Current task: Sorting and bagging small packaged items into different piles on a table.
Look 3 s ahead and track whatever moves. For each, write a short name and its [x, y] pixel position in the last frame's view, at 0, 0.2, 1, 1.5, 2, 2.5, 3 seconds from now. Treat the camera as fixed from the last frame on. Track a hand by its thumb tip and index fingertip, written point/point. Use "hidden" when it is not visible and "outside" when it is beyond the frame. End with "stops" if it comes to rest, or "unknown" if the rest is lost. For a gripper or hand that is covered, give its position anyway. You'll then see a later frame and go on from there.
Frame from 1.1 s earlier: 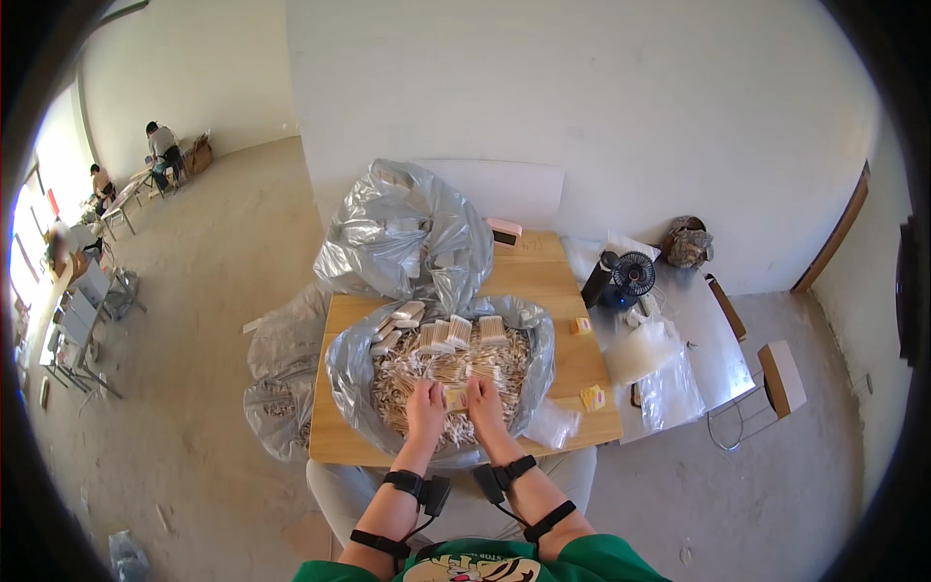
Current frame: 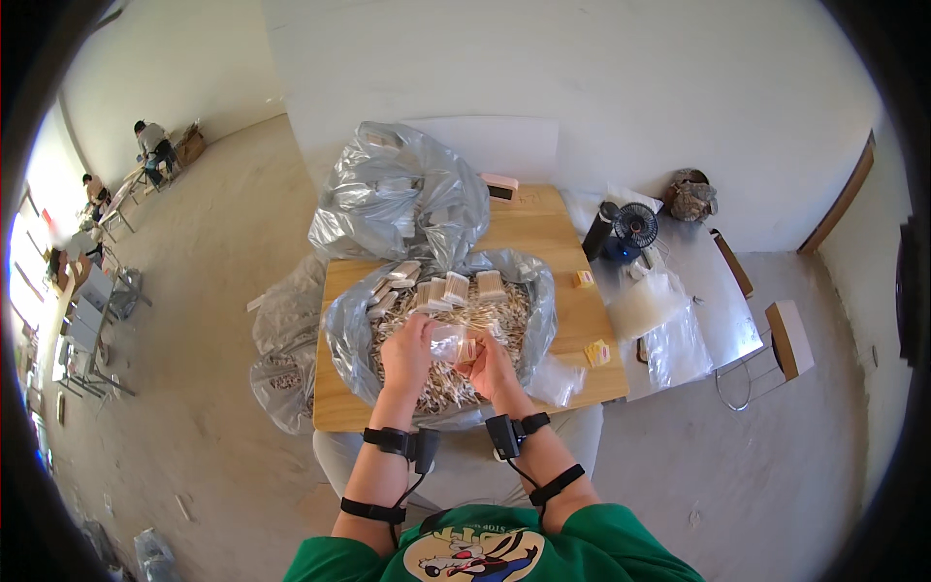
small clear plastic bag: [449, 343] [439, 349] [551, 378] hidden hidden hidden hidden
small yellow label card: [465, 349] [492, 345] [592, 346] hidden hidden hidden hidden
pack of cotton swabs: [490, 285] [490, 285] [490, 285] [490, 285] [483, 285] [445, 315] [455, 342]
left hand: [432, 325]/[426, 325] [415, 330]/[410, 334] [537, 362]/[532, 365] [495, 321]/[496, 310] [498, 304]/[495, 294] [441, 319]/[437, 310] [436, 357]/[440, 364]
right hand: [479, 332]/[469, 334] [497, 345]/[501, 337] [578, 362]/[586, 352] [526, 382]/[537, 361] [527, 382]/[535, 363] [487, 345]/[491, 328] [462, 343]/[472, 329]

